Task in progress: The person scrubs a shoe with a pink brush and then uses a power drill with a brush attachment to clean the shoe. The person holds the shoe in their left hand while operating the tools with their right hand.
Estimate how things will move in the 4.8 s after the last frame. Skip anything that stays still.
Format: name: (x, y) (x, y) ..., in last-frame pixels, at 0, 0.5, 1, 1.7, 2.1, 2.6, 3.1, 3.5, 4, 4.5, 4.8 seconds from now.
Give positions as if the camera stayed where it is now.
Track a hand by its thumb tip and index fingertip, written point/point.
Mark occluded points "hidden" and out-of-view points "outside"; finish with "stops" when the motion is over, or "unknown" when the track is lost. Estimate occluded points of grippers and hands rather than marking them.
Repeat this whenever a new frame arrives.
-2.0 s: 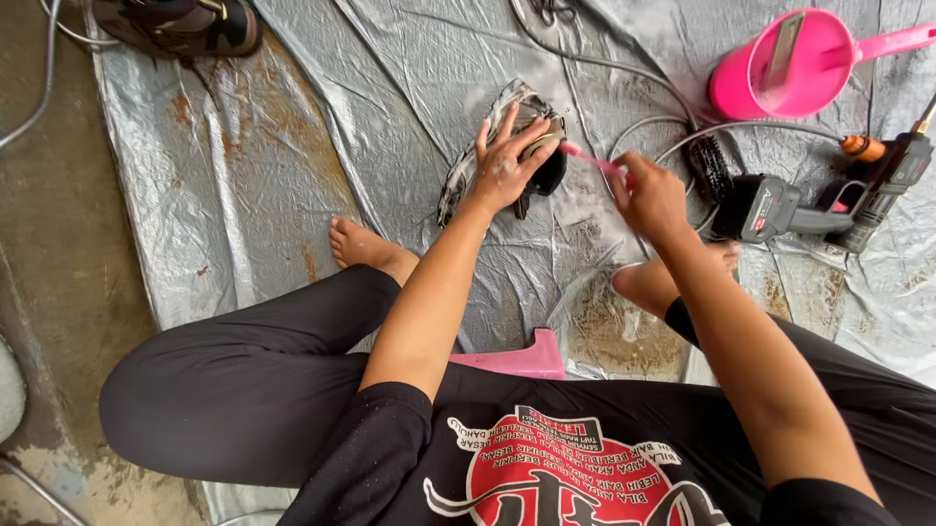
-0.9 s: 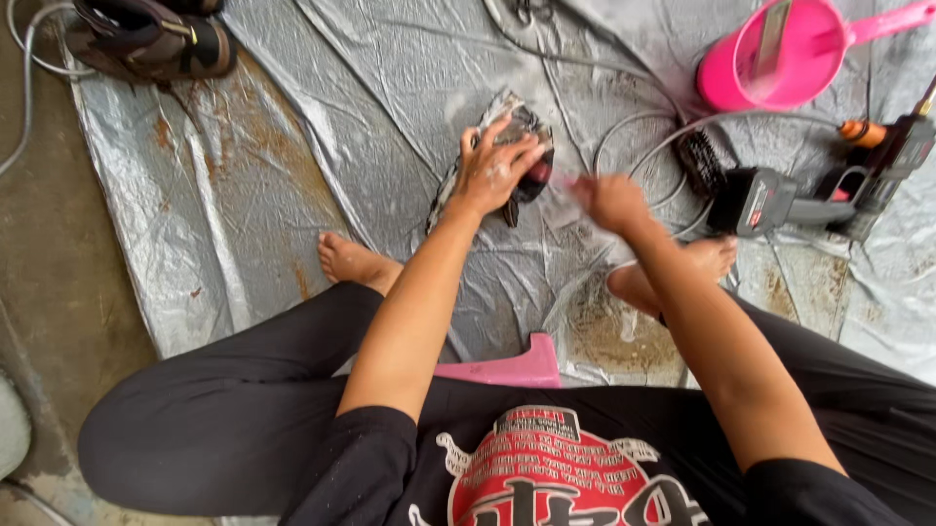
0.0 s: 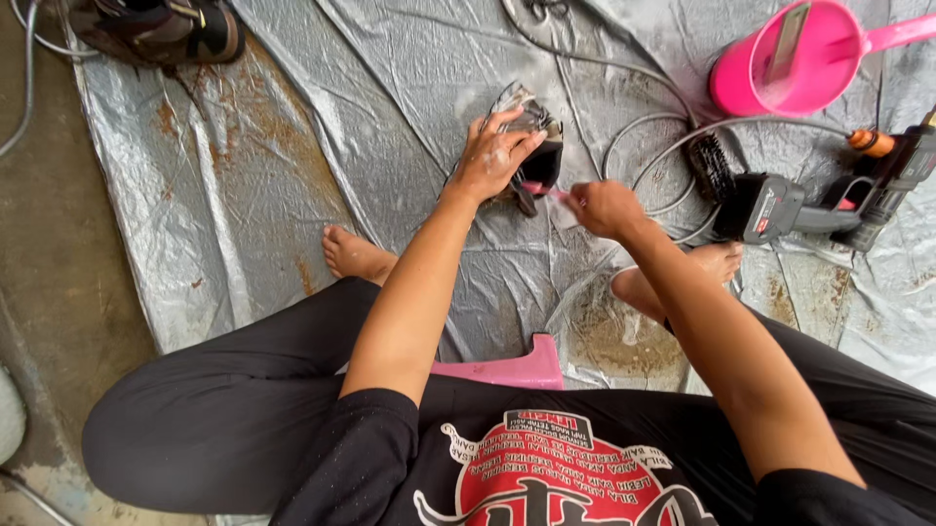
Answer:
soapy grey hiking shoe: (515, 146) (517, 148) (519, 149) (506, 160) (487, 159) (475, 153) (470, 159) (473, 163) (476, 161) stops
small pink brush: (550, 193) (579, 165) (581, 159) (823, 82) (718, 107) (598, 136) (524, 154) (518, 166) (524, 148) (503, 170) (518, 167)
left hand: (540, 134)/(531, 150) (541, 141)/(530, 149) (543, 141)/(537, 143) (518, 132)/(517, 126) (489, 138)/(497, 130) (483, 139)/(482, 120) (487, 143)/(490, 121) (493, 147)/(494, 124) (496, 144)/(497, 127) (475, 137)/(472, 121) (483, 138)/(481, 117)
right hand: (562, 195)/(576, 208) (580, 173)/(591, 189) (588, 165)/(598, 176) (824, 109)/(818, 92) (796, 93)/(806, 86) (626, 155)/(623, 144) (534, 167)/(531, 168) (536, 183)/(534, 182) (522, 176)/(521, 176) (518, 182)/(514, 187) (528, 162)/(529, 170)

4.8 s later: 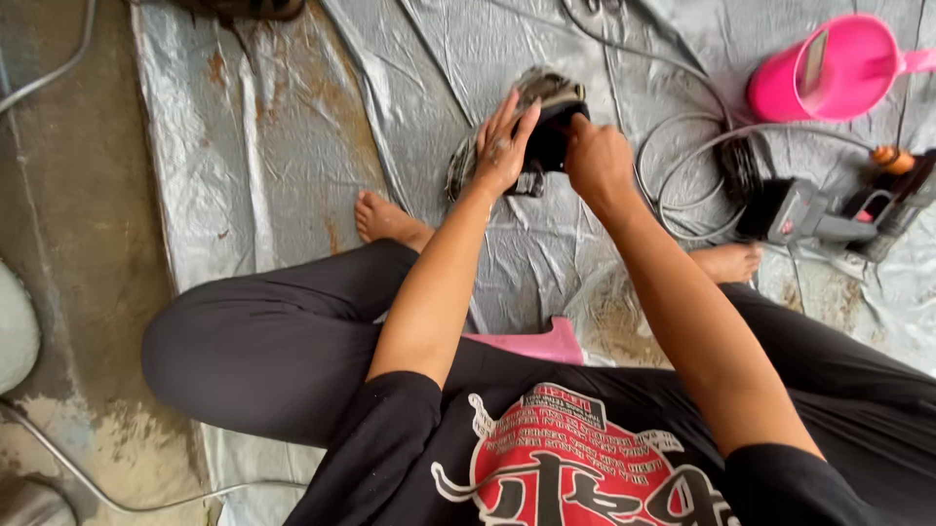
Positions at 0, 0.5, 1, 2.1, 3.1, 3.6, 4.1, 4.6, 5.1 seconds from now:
small pink brush: (560, 151) (585, 149) (613, 154) (602, 145) (607, 115) (577, 161) (555, 172) (545, 176) (544, 181)
left hand: (534, 118)/(530, 101) (546, 133)/(547, 113) (555, 135)/(553, 117) (544, 127)/(544, 118) (517, 113)/(510, 101) (516, 117)/(509, 102) (528, 117)/(525, 110) (534, 124)/(535, 108) (547, 132)/(541, 115)
right hand: (570, 149)/(569, 157) (597, 168)/(594, 171) (632, 179)/(632, 183) (617, 168)/(615, 158) (631, 139)/(626, 129) (611, 164)/(608, 159) (580, 169)/(580, 165) (563, 171)/(561, 173) (555, 172)/(559, 178)

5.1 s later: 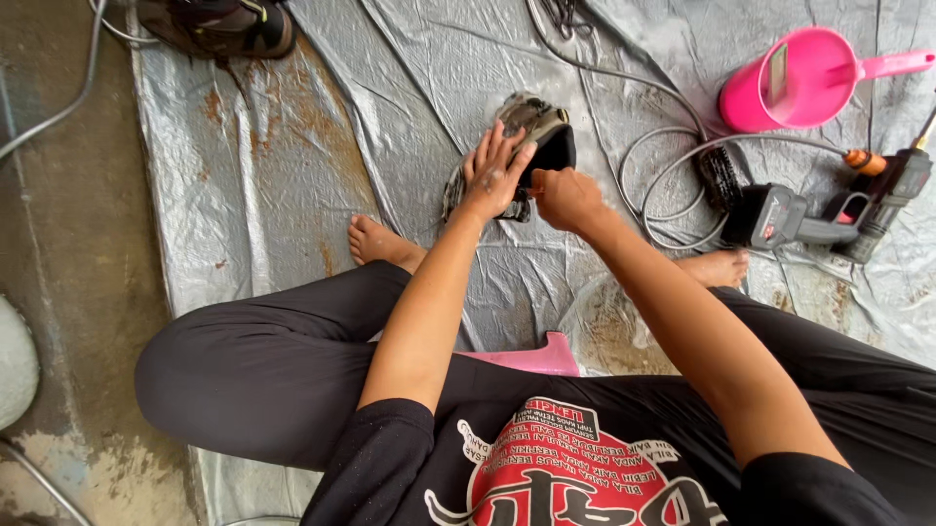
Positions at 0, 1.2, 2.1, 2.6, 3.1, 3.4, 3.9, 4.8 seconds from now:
soapy grey hiking shoe: (515, 156) (517, 156) (515, 158) (511, 157) (497, 148) (494, 143) (513, 147) (559, 178)
small pink brush: (532, 191) (585, 150) (558, 189) (565, 185) (693, 63) (802, 118) (816, 96) (637, 165)
left hand: (531, 143)/(524, 128) (528, 140)/(523, 125) (525, 137)/(520, 122) (516, 133)/(514, 123) (494, 139)/(483, 131) (506, 172)/(465, 146) (512, 189)/(492, 145) (599, 205)/(559, 135)
right hand: (542, 182)/(546, 187) (600, 170)/(600, 160) (591, 184)/(586, 177) (600, 177)/(597, 168) (721, 89)/(725, 83) (837, 105)/(831, 113) (822, 101)/(817, 99) (659, 190)/(661, 181)

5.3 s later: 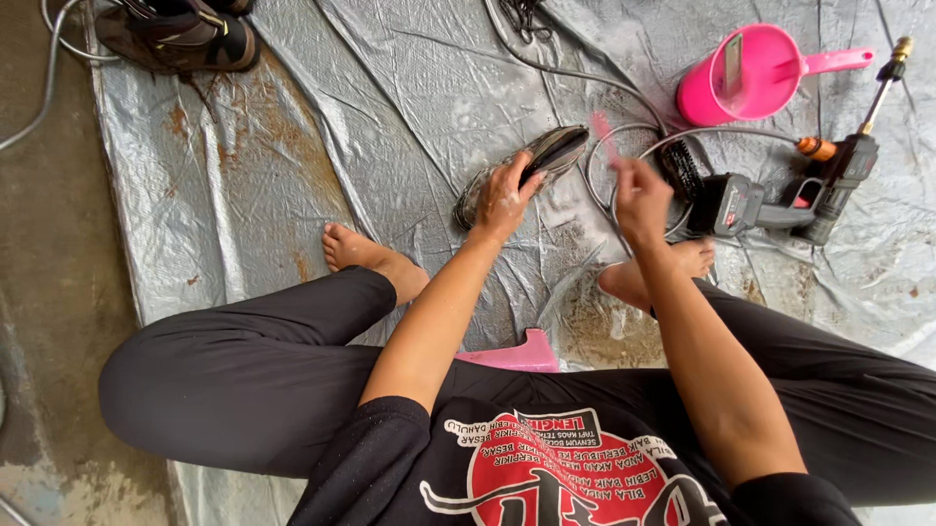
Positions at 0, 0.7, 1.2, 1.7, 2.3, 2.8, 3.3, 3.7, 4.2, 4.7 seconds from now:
soapy grey hiking shoe: (524, 172) (524, 175) (527, 176) (523, 180) (523, 155) (521, 161) (542, 161) (545, 159) (525, 157) (543, 142)
small pink brush: (608, 143) (559, 171) (549, 185) (582, 165) (555, 148) (563, 119) (770, 79) (716, 84) (647, 89) (572, 160)
left hand: (541, 182)/(532, 168) (543, 179)/(537, 153) (541, 180)/(537, 151) (533, 163)/(526, 151) (515, 138)/(510, 136) (516, 132)/(515, 137) (543, 178)/(529, 150) (553, 171)/(540, 142) (514, 140)/(475, 137) (522, 157)/(508, 114)
right hand: (606, 178)/(596, 181) (580, 185)/(579, 192) (573, 191)/(577, 198) (589, 179)/(587, 191) (558, 171)/(561, 174) (545, 146)/(546, 157) (748, 114)/(749, 113) (728, 102)/(745, 102) (659, 116)/(655, 108) (567, 187)/(567, 184)

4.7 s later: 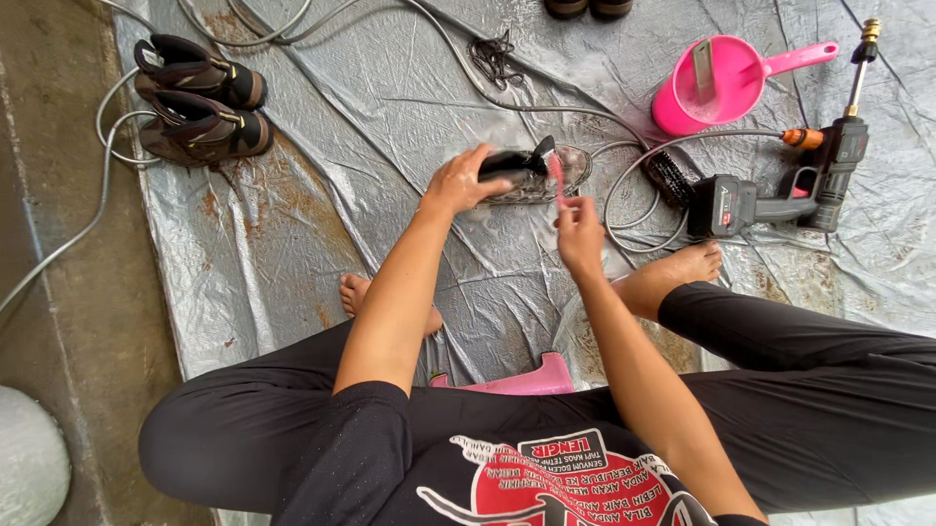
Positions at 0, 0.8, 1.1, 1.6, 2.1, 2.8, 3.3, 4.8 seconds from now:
soapy grey hiking shoe: (526, 172) (513, 191) (518, 191) (524, 188) (523, 194) stops
small pink brush: (559, 184) (491, 201) (487, 214) (487, 224) (490, 217) (501, 196) (505, 195) (487, 200)
left hand: (508, 189)/(491, 152) (495, 220)/(477, 192) (503, 222)/(487, 205) (502, 221)/(487, 205) (502, 229)/(487, 207) (502, 230)/(485, 212) (504, 230)/(485, 207) (493, 234)/(479, 230)
right hand: (558, 210)/(558, 207) (509, 223)/(505, 215) (511, 219)/(509, 213) (509, 217)/(510, 215) (513, 225)/(513, 220) (513, 226)/(513, 220) (510, 221)/(508, 218) (499, 219)/(498, 214)

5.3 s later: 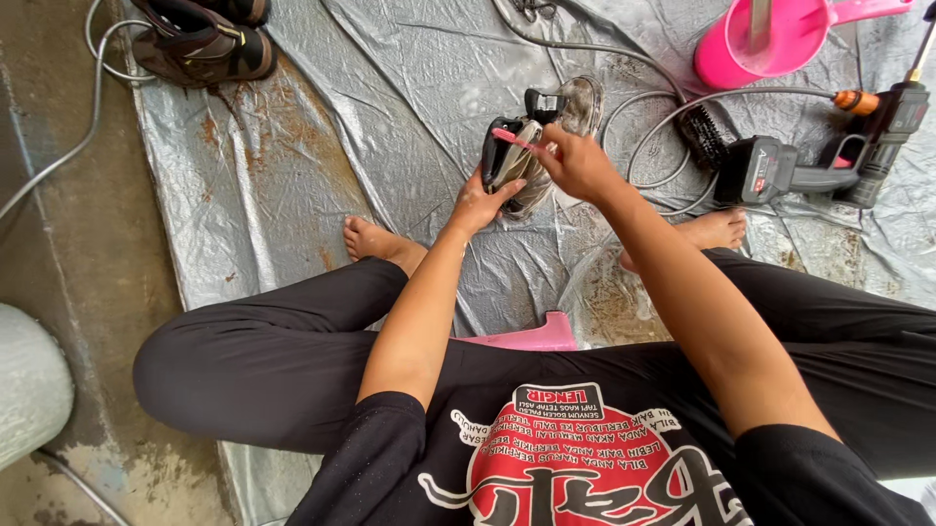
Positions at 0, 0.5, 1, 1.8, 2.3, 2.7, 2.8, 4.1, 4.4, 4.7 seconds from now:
soapy grey hiking shoe: (540, 143) (535, 149) (539, 146) (529, 140) (541, 140) (560, 142) (561, 143) (535, 132) (533, 137) (555, 140)
small pink brush: (519, 142) (525, 142) (546, 137) (498, 175) (687, 25) hidden hidden (561, 189) (585, 173) (612, 156)
left hand: (525, 181)/(505, 166) (519, 180)/(502, 173) (511, 175)/(498, 179) (502, 173)/(483, 174) (500, 126)/(497, 143) (540, 155)/(531, 153) (534, 149)/(524, 156) (533, 137)/(510, 156) (550, 146)/(512, 172) (570, 157)/(535, 169)
right hand: (534, 161)/(534, 158) (535, 169)/(533, 166) (545, 161)/(546, 157) (515, 173)/(520, 170) (692, 51)/(696, 51) (776, 65)/(791, 58) (771, 61)/(790, 55) (575, 178)/(582, 172) (599, 194)/(586, 204) (630, 175)/(627, 154)

